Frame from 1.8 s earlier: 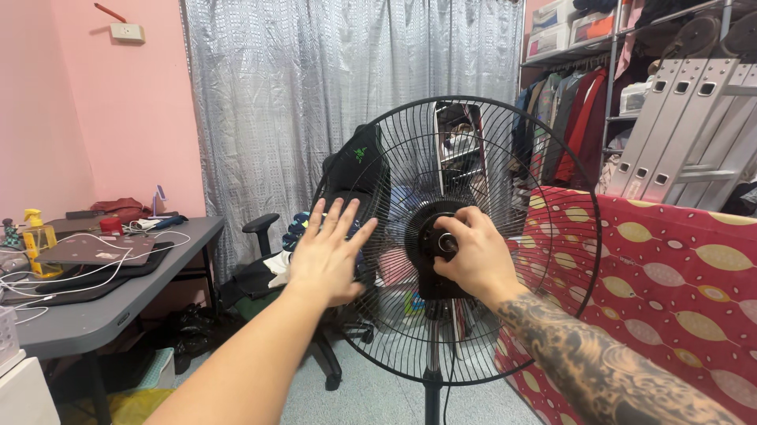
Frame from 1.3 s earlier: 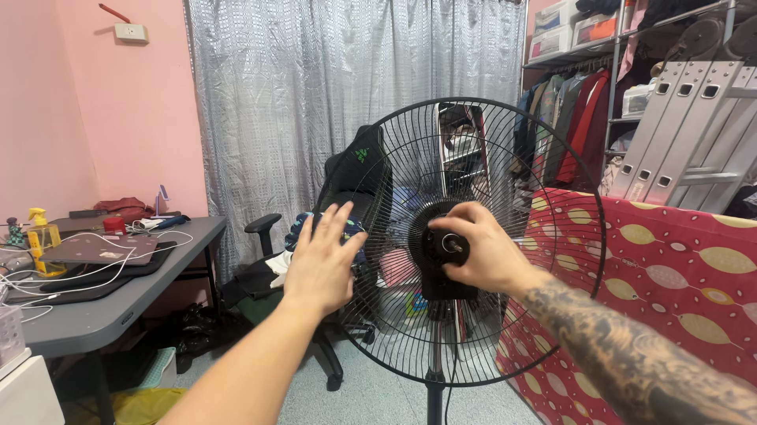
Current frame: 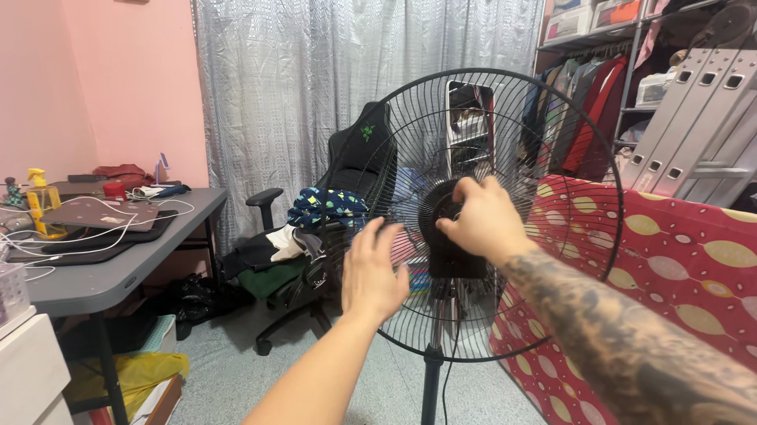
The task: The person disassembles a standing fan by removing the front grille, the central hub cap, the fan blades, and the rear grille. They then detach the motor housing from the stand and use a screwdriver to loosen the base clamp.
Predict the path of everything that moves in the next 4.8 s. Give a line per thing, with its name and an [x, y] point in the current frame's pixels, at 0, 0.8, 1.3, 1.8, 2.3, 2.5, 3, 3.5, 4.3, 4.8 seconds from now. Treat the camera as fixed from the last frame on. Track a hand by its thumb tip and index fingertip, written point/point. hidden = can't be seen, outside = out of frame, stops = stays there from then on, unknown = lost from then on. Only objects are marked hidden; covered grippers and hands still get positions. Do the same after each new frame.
left hand: [404, 267]/[397, 226] [383, 316]/[404, 236] [380, 315]/[407, 236] [386, 319]/[406, 238] [388, 320]/[406, 238] [387, 317]/[407, 236] [385, 315]/[406, 235] [411, 231]/[406, 223] [387, 236]/[408, 233] [389, 236]/[407, 231]
right hand: [439, 224]/[458, 194] [443, 235]/[439, 200] [451, 232]/[445, 228] [442, 234]/[443, 197] [447, 244]/[439, 228] [443, 234]/[442, 199] [450, 232]/[434, 222] [448, 233]/[440, 222] [448, 244]/[431, 236] [445, 236]/[443, 199]

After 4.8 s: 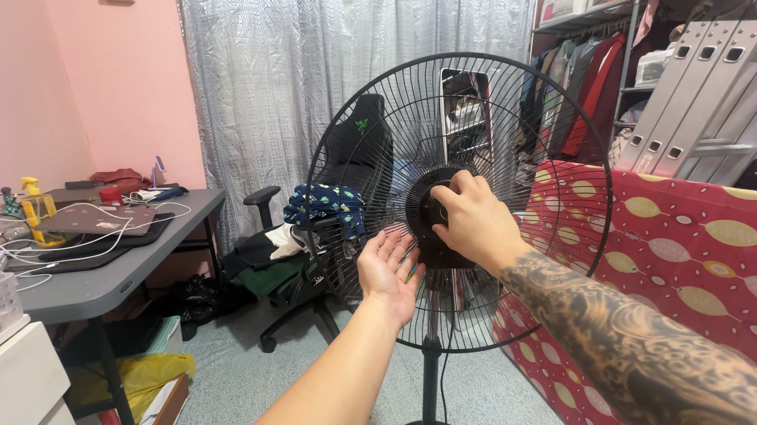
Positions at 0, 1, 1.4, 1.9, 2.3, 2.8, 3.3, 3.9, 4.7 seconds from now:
left hand: [380, 234]/[400, 228] [380, 233]/[399, 227] [384, 233]/[402, 226] [389, 233]/[408, 227] [435, 254]/[422, 215] [447, 234]/[434, 196] [442, 228]/[446, 214] [436, 233]/[447, 212] [457, 233]/[463, 224]
right hand: [438, 232]/[435, 193] [435, 240]/[433, 204] [436, 246]/[423, 235] [448, 241]/[431, 208] [460, 233]/[447, 190] [524, 214]/[496, 212] [527, 234]/[501, 233] [522, 222]/[521, 209] [556, 136]/[563, 115]

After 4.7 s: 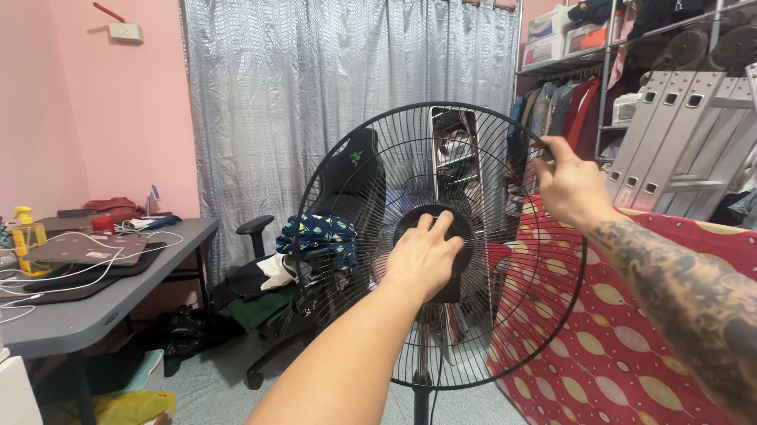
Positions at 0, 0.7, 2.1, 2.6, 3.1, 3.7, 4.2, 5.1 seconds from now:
left hand: [446, 256]/[452, 247] [450, 252]/[450, 245] [432, 252]/[445, 240] [432, 243]/[423, 225] [445, 249]/[445, 236] [433, 243]/[431, 220] [433, 245]/[415, 223] [429, 275]/[427, 221]
right hand: [537, 164]/[543, 144] [543, 169]/[543, 162] [541, 172]/[540, 164] [541, 172]/[541, 164] [530, 170]/[550, 147] [515, 259]/[492, 253] [514, 264]/[487, 260] [515, 258]/[486, 256]

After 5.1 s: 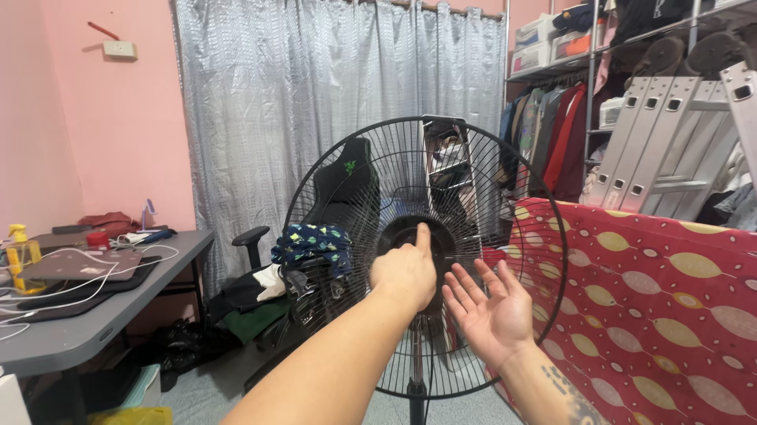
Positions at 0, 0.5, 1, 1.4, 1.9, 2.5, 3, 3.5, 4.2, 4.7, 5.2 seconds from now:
black plastic retaining nut: hidden hidden [416, 252] [419, 250] [424, 247] hidden hidden [422, 248] [420, 250] [419, 256] [420, 270]
left hand: [419, 280]/[417, 227] [422, 279]/[436, 256] [414, 264]/[395, 232] [414, 276]/[438, 244] [432, 251]/[407, 222] [420, 264]/[432, 245] [417, 271]/[439, 231] [423, 269]/[422, 235] [415, 277]/[412, 233] [420, 278]/[425, 243] [424, 303]/[427, 258]
right hand: [502, 262]/[475, 260] [502, 259]/[474, 258] [501, 259]/[473, 258] [494, 261]/[468, 262] [491, 263]/[463, 263] [502, 263]/[467, 263] [508, 255]/[471, 255] [509, 253]/[472, 254] [491, 258]/[456, 259] [492, 272]/[460, 273] [499, 282]/[463, 281]

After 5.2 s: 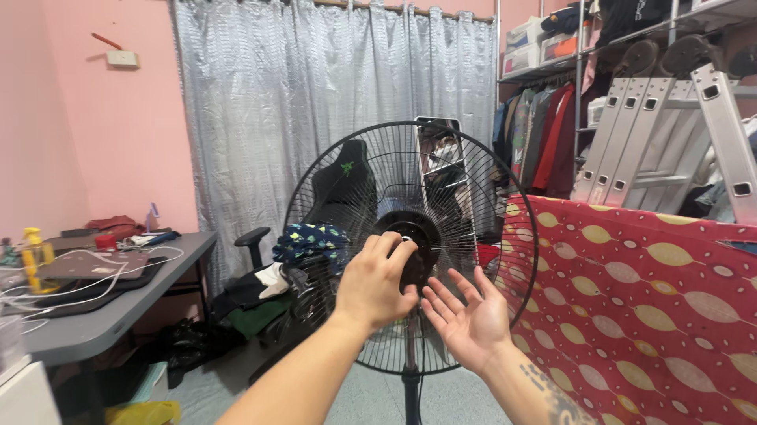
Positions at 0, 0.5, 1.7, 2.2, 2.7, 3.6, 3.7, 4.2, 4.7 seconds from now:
black plastic retaining nut: [406, 257] [433, 317] [712, 324] outside outside outside outside outside outside
left hand: [410, 288]/[412, 247] [443, 337]/[413, 299] [694, 339]/[674, 294] outside outside outside outside outside outside
right hand: [479, 268]/[448, 270] [461, 294]/[438, 288] [719, 344]/[729, 303] outside outside outside outside outside outside

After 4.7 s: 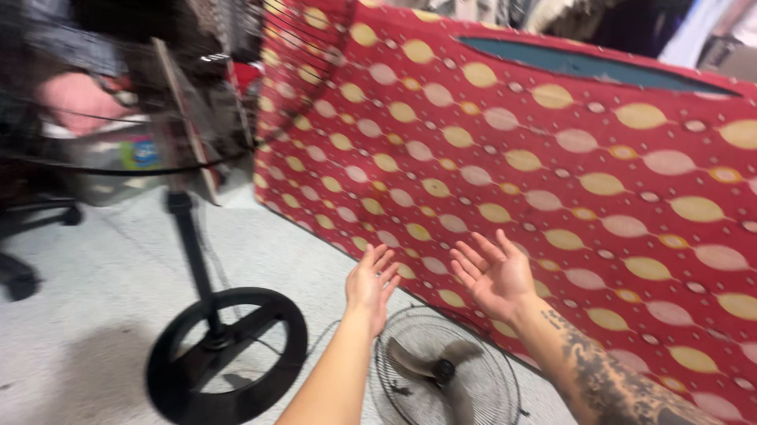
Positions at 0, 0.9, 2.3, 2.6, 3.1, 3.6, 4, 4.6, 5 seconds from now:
black wire rear fan grille: [124, 18] [124, 18] [124, 18] [208, 112] [208, 99] [234, 66] [323, 56] [464, 105] [492, 171]
left hand: [368, 245]/[384, 246] [197, 329]/[234, 305] outside outside outside unknown
right hand: [500, 230]/[471, 232] [370, 215]/[335, 215] [385, 40]/[362, 54] [371, 46]/[353, 52] [394, 24]/[370, 27] outside outside [724, 78]/[682, 84] [686, 190]/[659, 190]

